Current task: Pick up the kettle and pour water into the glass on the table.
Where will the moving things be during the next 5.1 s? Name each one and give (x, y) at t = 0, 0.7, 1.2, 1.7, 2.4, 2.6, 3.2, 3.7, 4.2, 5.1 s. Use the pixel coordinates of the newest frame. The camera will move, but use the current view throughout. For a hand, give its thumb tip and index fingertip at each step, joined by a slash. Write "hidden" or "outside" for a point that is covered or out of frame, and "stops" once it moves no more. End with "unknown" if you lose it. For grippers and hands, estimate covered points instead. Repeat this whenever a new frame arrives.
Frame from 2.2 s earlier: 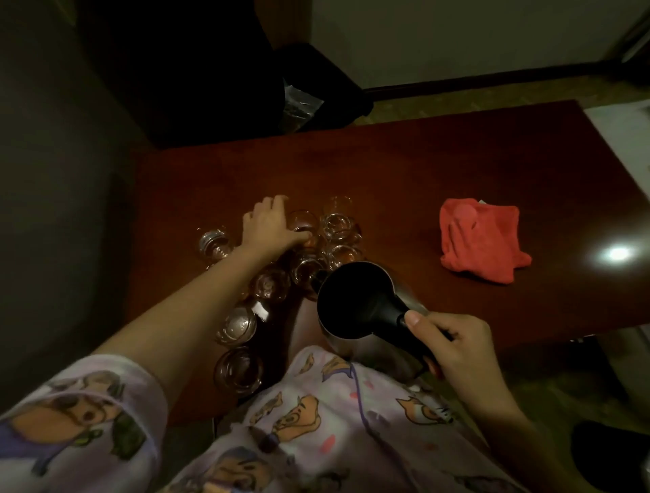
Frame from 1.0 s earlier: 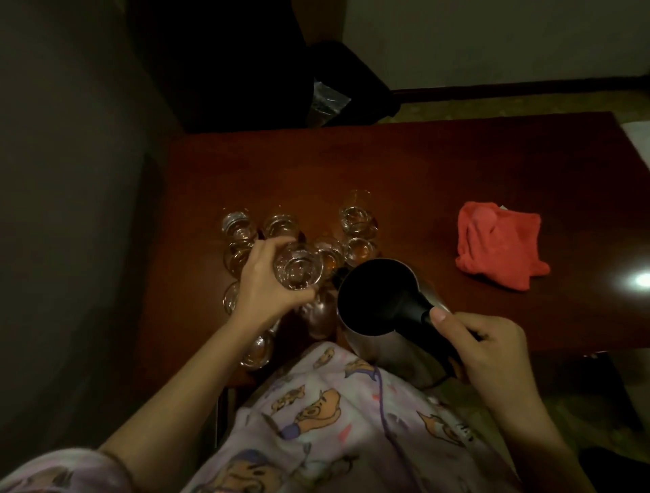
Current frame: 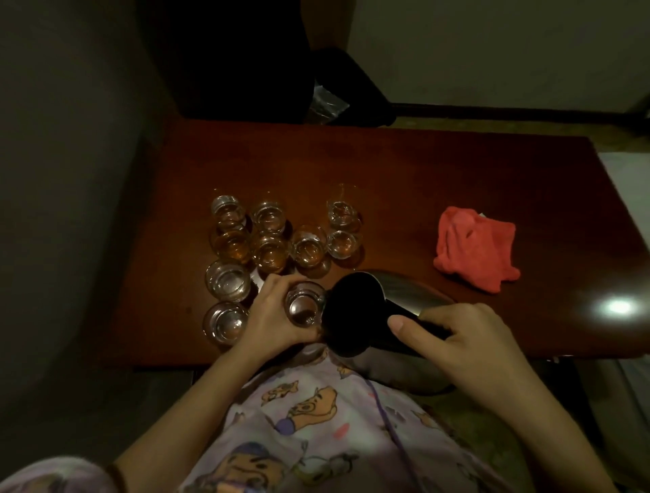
steel kettle with black lid and handle: (378, 325) (371, 313) (365, 310) (364, 318) (364, 313) (365, 312) (372, 314) (367, 320) (365, 311) (379, 277)
clear drinking glass: (306, 303) (301, 304) (297, 304) (296, 312) (301, 310) (302, 310) (298, 308) (296, 311) (290, 288) (306, 193)
left hand: (326, 334)/(312, 279) (315, 332)/(306, 279) (310, 332)/(303, 280) (308, 339)/(299, 289) (313, 337)/(306, 286) (315, 337)/(308, 285) (312, 336)/(303, 285) (309, 338)/(299, 288) (306, 312)/(292, 261) (319, 207)/(301, 171)
right hand: (391, 326)/(450, 358) (381, 318)/(433, 340) (372, 318)/(426, 336) (366, 326)/(426, 344) (367, 334)/(429, 340) (361, 330)/(431, 337) (362, 320)/(424, 341) (368, 318)/(428, 340) (403, 319)/(427, 363) (416, 298)/(415, 345)

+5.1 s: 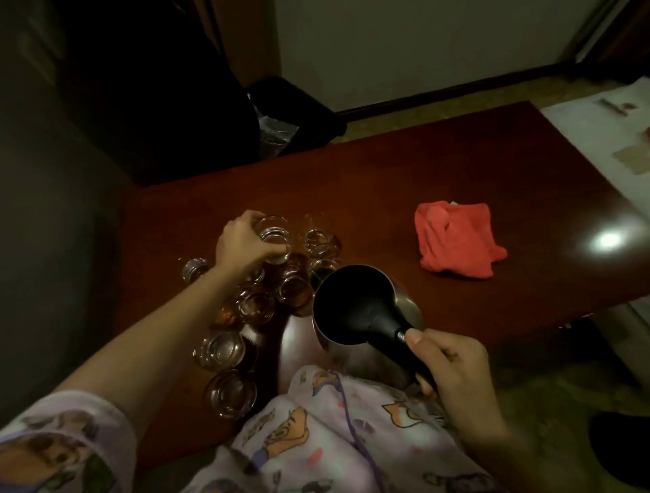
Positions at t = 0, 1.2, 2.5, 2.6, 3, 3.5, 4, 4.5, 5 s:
steel kettle with black lid and handle: (366, 317) (368, 312) (357, 321) (358, 324) (360, 329) (352, 328) stops
clear drinking glass: (273, 238) (279, 243) (280, 252) stops
clear drinking glass: (294, 288) (294, 288) (302, 304) (301, 307) (299, 314) (298, 316) stops
left hand: (291, 247)/(263, 215) (303, 251)/(266, 225) (319, 324)/(301, 281) (320, 329)/(301, 284) (320, 338)/(298, 293) (320, 338)/(298, 294) (320, 339)/(298, 296) stops
right hand: (408, 334)/(423, 377) (408, 327)/(418, 373) (375, 324)/(412, 356) (372, 328)/(410, 359) (363, 328)/(417, 354) (354, 329)/(405, 349) (348, 326)/(399, 344) (342, 331)/(394, 345) (343, 329)/(398, 344)

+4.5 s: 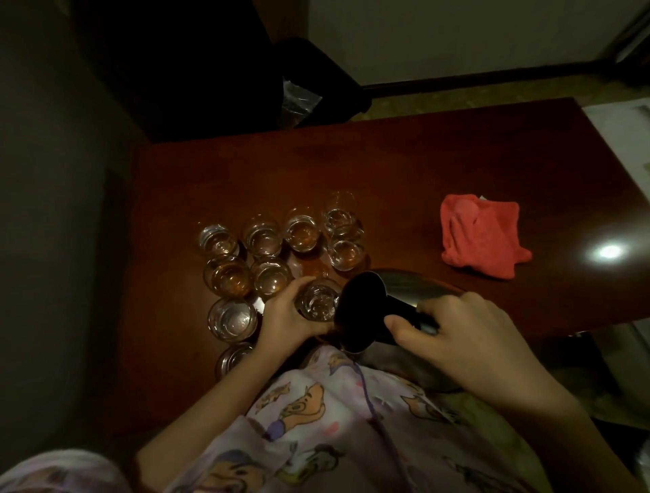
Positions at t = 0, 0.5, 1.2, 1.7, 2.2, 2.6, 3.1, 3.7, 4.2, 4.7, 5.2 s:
steel kettle with black lid and handle: (389, 321) (391, 322) (390, 323) (388, 326) (387, 327) (387, 326) (397, 321) (410, 320) (401, 308) (404, 295) (403, 299)
clear drinking glass: (319, 300) (320, 302) (322, 305) (322, 306) (321, 308) (321, 299) (324, 278) (324, 265) stops
left hand: (339, 326)/(320, 279) (341, 328)/(321, 281) (343, 331)/(323, 286) (338, 332)/(322, 286) (337, 335)/(321, 288) (337, 323)/(316, 279) (342, 297)/(313, 259) (338, 280)/(311, 239) (333, 269)/(314, 234) (333, 216)/(317, 186) (360, 214)/(328, 189)
right hand: (384, 324)/(432, 343) (385, 322)/(436, 342) (384, 316)/(434, 337) (381, 318)/(434, 340) (377, 321)/(430, 343) (403, 325)/(443, 364) (428, 327)/(446, 373) (450, 337)/(456, 374) (429, 314)/(451, 364) (427, 302)/(457, 356) (422, 307)/(448, 355)

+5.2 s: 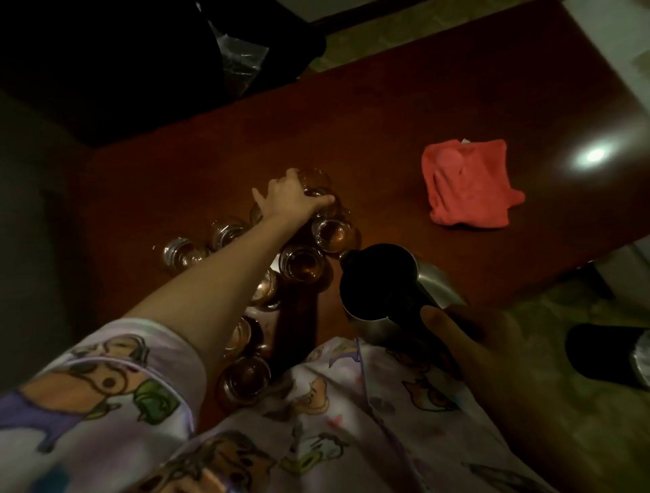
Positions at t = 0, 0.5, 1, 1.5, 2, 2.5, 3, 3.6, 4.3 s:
steel kettle with black lid and handle: (395, 296) (416, 302) (421, 311) (435, 336) (451, 355) (459, 349) (487, 346) (501, 347) (504, 362)
clear drinking glass: (316, 191) (313, 192) (301, 209) (332, 308) (350, 304) (365, 298) (378, 299) (383, 303) (384, 308)
left hand: (334, 193)/(293, 169) (336, 193)/(293, 178) (335, 228)/(289, 183) (360, 340)/(320, 288) (372, 334)/(342, 285) (391, 329)/(360, 278) (403, 329)/(372, 278) (409, 333)/(382, 281) (407, 341)/(383, 287)
right hand: (418, 304)/(452, 349) (435, 311)/(459, 361) (457, 329)/(480, 378) (475, 357)/(488, 377) (476, 376)/(520, 403) (455, 354)/(511, 377) (482, 350)/(543, 370) (485, 345)/(564, 372) (491, 375)/(552, 385)

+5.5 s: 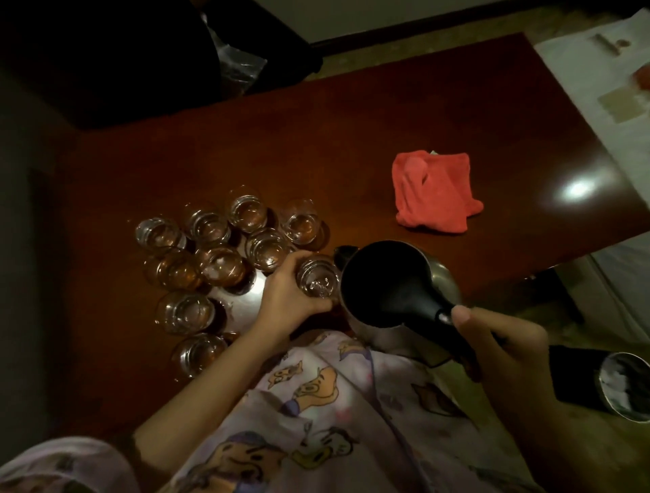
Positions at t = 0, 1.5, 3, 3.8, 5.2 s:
steel kettle with black lid and handle: (396, 299) (398, 204) (391, 251) (379, 293) (387, 357)
clear drinking glass: (318, 278) (281, 184) (281, 191) stops
clear drinking glass: (302, 224) (302, 224) (318, 232) (324, 283) (326, 315)
left hand: (336, 304)/(314, 254) (299, 192)/(271, 167) (328, 256)/(312, 207) (337, 308)/(324, 257) (341, 343)/(320, 292)
right hand: (455, 299)/(468, 355) (448, 198)/(452, 247) (414, 228)/(444, 266) (366, 268)/(426, 290) (350, 334)/(421, 357)

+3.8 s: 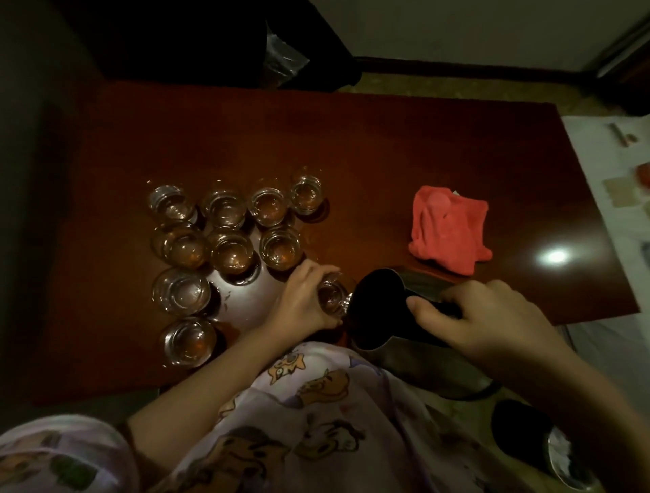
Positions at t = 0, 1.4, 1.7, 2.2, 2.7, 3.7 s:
steel kettle with black lid and handle: (406, 323) (413, 392) (402, 406) (388, 405) (382, 394) (407, 341)
clear drinking glass: (331, 295) (328, 329) (322, 336) (313, 333) (301, 337) (324, 297)
left hand: (339, 323)/(338, 269) (337, 360)/(328, 304) (331, 366)/(321, 310) (323, 365)/(310, 309) (318, 367)/(298, 311) (337, 326)/(322, 270)
right hand: (401, 295)/(454, 332) (382, 361)/(446, 399) (368, 378)/(437, 411) (352, 381)/(419, 408) (387, 377)/(454, 425) (463, 370)/(445, 424)

